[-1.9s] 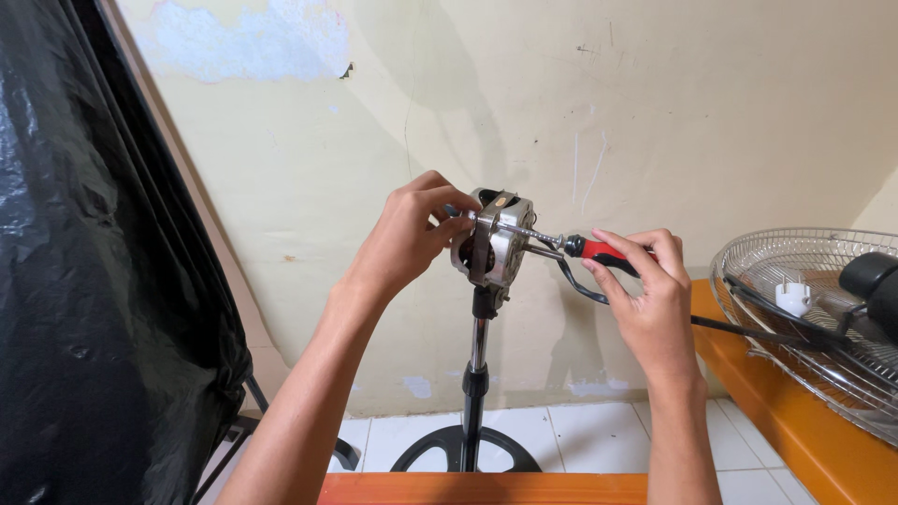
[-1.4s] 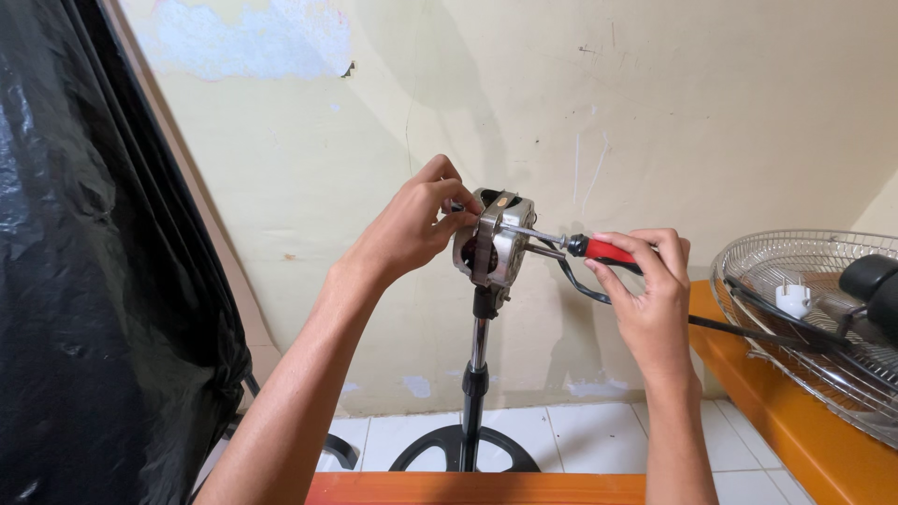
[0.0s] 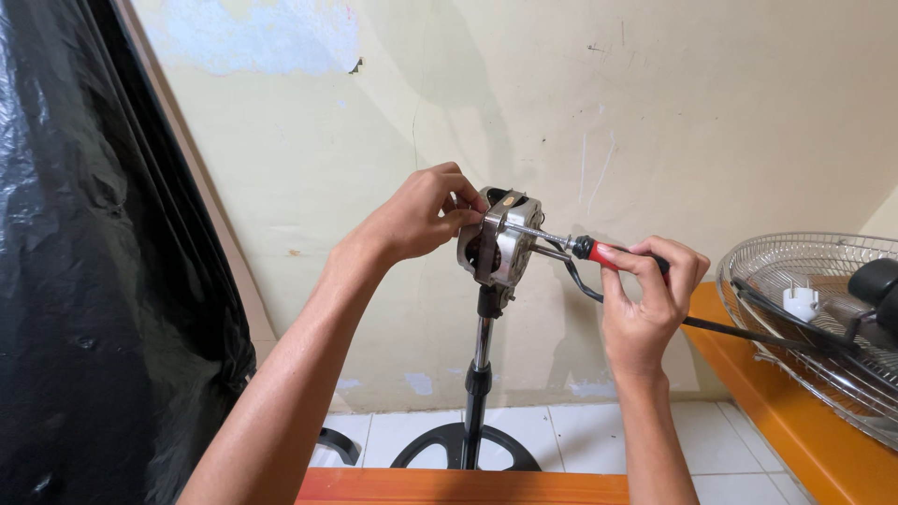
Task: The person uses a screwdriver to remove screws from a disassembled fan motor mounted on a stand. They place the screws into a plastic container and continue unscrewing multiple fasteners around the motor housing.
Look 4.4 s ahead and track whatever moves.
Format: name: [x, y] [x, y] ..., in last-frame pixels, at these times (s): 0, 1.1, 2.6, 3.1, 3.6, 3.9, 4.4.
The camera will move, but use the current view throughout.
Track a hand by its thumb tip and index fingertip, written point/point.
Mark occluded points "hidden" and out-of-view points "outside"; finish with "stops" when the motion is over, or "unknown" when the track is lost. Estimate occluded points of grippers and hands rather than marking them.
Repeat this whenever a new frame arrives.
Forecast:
right hand: [600, 257]/[606, 253] [583, 280]/[606, 229] [599, 256]/[599, 229] [601, 269]/[601, 226] [594, 271]/[599, 231] [599, 278]/[592, 234] [604, 270]/[598, 236]

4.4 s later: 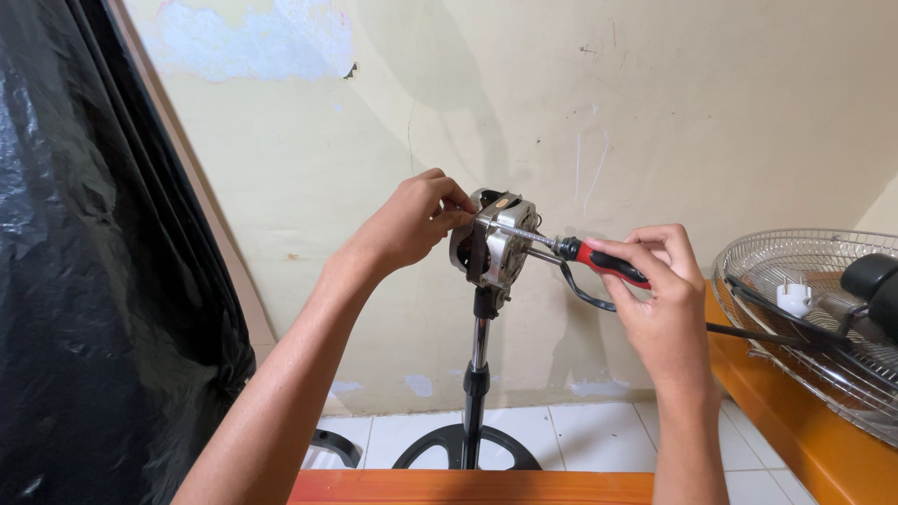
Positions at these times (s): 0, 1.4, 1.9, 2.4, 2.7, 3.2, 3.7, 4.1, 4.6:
red and black screwdriver: [571, 248] [455, 264] [455, 272] [446, 255] [467, 225] [489, 216] [495, 224] [486, 219] [492, 236]
silver fan motor: [494, 240] [501, 232] [503, 232] [510, 234] [510, 240] stops
left hand: [465, 215]/[468, 213] [459, 276]/[470, 277] [461, 279]/[470, 287] [475, 256]/[470, 248] [493, 232]/[494, 221] [501, 231]/[490, 227] [504, 235]/[495, 230] [503, 232]/[497, 227] [507, 241]/[502, 229]
right hand: [601, 273]/[596, 240] [491, 301]/[488, 276] [510, 276]/[508, 227] [515, 275]/[526, 220] [523, 275]/[532, 218] [526, 275]/[529, 231] [534, 274]/[534, 230] stops

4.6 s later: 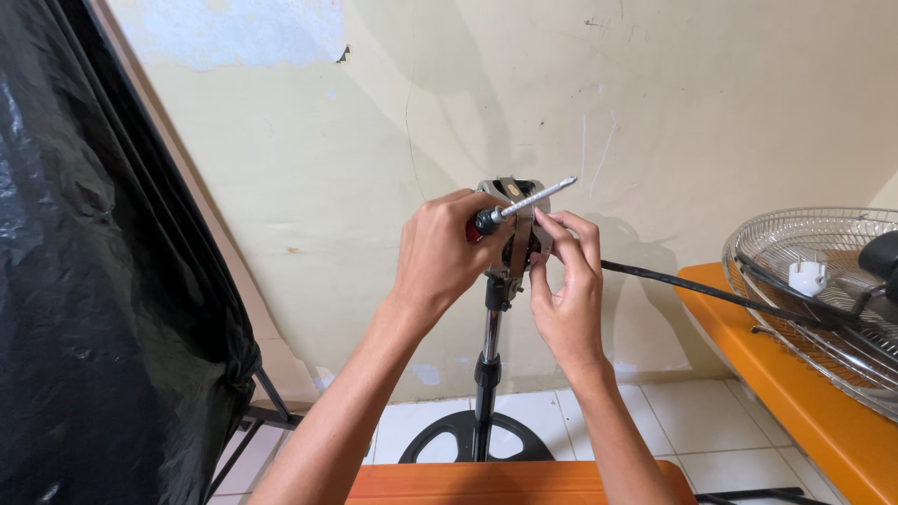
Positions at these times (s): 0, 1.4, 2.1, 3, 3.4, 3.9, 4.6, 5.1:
red and black screwdriver: [492, 219] [487, 216] [418, 314] [412, 327] [470, 392] [479, 394] [471, 289] [464, 209]
silver fan motor: [515, 226] [512, 224] [499, 215] stops
small metal nut: hidden hidden [478, 312] [495, 391] outside outside hidden hidden
left hand: [507, 223]/[502, 210] [478, 223]/[488, 205] [472, 319]/[476, 306] [464, 345]/[470, 328] [487, 420]/[494, 409] [500, 422]/[502, 410] [473, 297]/[501, 297] [479, 211]/[478, 198]
right hand: [539, 258]/[536, 211] [535, 257]/[535, 210] [528, 266]/[515, 245] [514, 401]/[510, 390] outside [486, 492]/[475, 477] [532, 282]/[526, 253] [522, 211]/[519, 192]

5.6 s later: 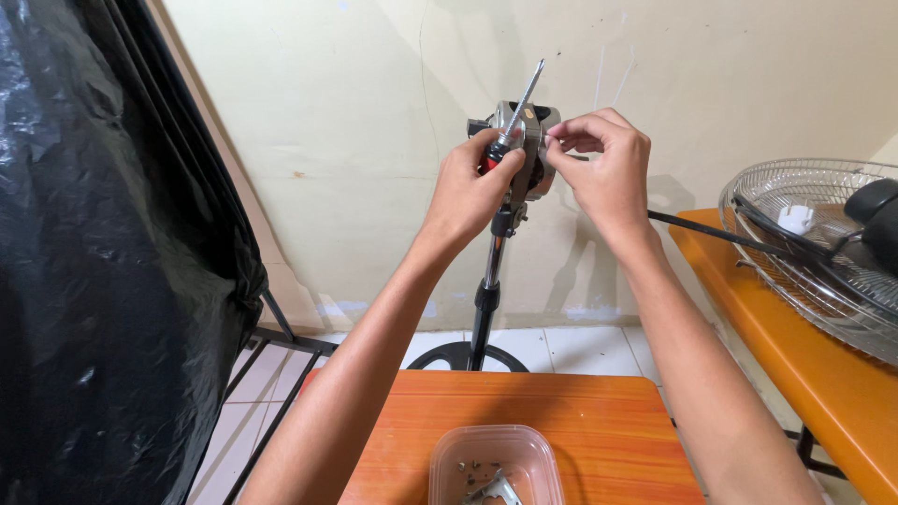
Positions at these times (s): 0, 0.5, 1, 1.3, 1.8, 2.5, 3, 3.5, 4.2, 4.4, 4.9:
red and black screwdriver: [500, 147] [487, 165] [471, 321] [455, 379] [467, 447] [469, 340] [514, 205] [470, 189] [473, 196] [470, 188] [448, 190]
silver fan motor: [525, 149] [522, 146] [520, 143] [520, 143] [520, 143] [520, 143] [520, 143] [520, 143] [521, 146] [518, 142] [496, 143]
long silver screw: [546, 139] [570, 141] [501, 332] [496, 403] [480, 430] [456, 471] [456, 471] hidden hidden hidden hidden
left hand: [516, 152]/[514, 140] [506, 176]/[506, 156] [498, 336]/[497, 320] [484, 405]/[485, 395] [475, 487]/[473, 458] [468, 346]/[487, 340] [521, 220]/[526, 197] [474, 192]/[481, 181] [482, 198]/[483, 179] [476, 191]/[481, 176] [452, 188]/[460, 173]
right hand: [552, 138]/[555, 131] [578, 146]/[587, 137] [520, 333]/[519, 321] [513, 407]/[515, 392] [506, 431]/[494, 421] [510, 373]/[496, 344] [533, 264]/[525, 189] [581, 187]/[586, 151] [558, 190]/[555, 170] [538, 202]/[534, 166] [500, 233]/[497, 165]

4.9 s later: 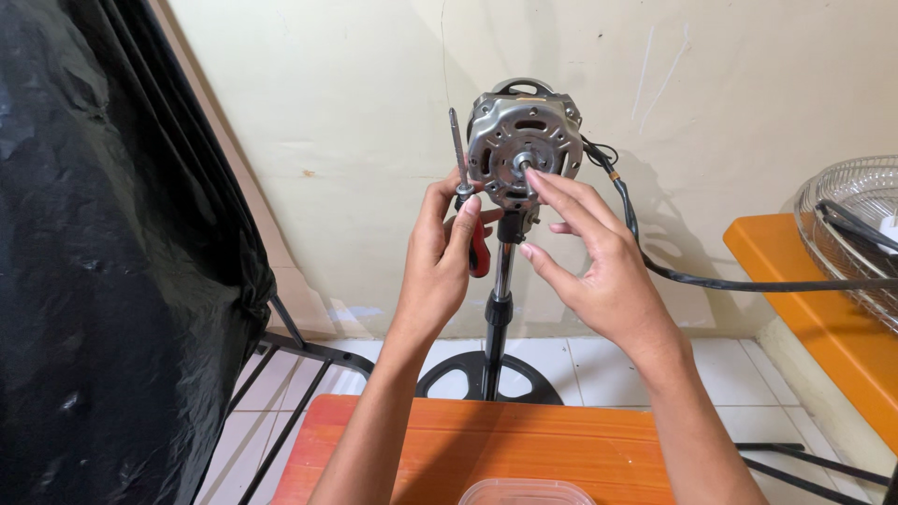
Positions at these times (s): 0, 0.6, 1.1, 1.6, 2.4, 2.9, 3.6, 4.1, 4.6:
red and black screwdriver: [466, 198] [498, 238] [534, 253] [562, 247] [603, 239] [606, 241] [605, 239] [601, 231] [601, 233]
silver fan motor: [525, 144] [535, 142] [535, 142] [535, 142] [553, 143] [554, 143] [554, 143] [550, 141] [547, 139]
left hand: [472, 196]/[480, 177] [505, 237]/[505, 232] [458, 204]/[456, 169] [458, 199]/[492, 188] [495, 219]/[520, 193] stops
right hand: [528, 250]/[526, 172] [507, 265]/[508, 237] [540, 266]/[536, 273] [570, 260]/[568, 272] [609, 261]/[610, 252] [613, 263]/[615, 253] [618, 260]/[615, 253] [605, 251]/[613, 222] [603, 246]/[602, 228]

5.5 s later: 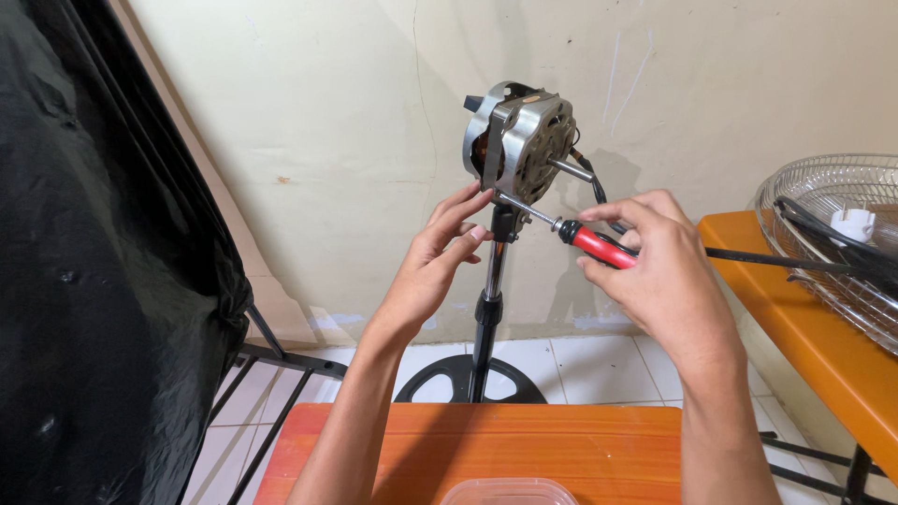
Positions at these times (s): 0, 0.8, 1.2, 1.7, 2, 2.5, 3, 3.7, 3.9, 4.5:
red and black screwdriver: [570, 231] [569, 229] [576, 218] [582, 211] [583, 213] [582, 216] [584, 220] [590, 222] [587, 227] [594, 234]
left hand: [479, 231]/[492, 194] [490, 234]/[481, 188] [488, 226]/[470, 192] [474, 210]/[457, 182] [471, 206]/[469, 191] [469, 194]/[478, 202] [470, 196]/[476, 199] [478, 199]/[481, 204] [477, 199]/[482, 203] [483, 207]/[486, 212]
right hand: [576, 260]/[581, 211] [577, 239]/[589, 220] [573, 230]/[591, 206] [577, 224]/[605, 206] [581, 226]/[606, 207] [583, 230]/[604, 208] [582, 237]/[608, 215] [588, 240]/[610, 223] [591, 248]/[610, 233] [596, 248]/[608, 238]

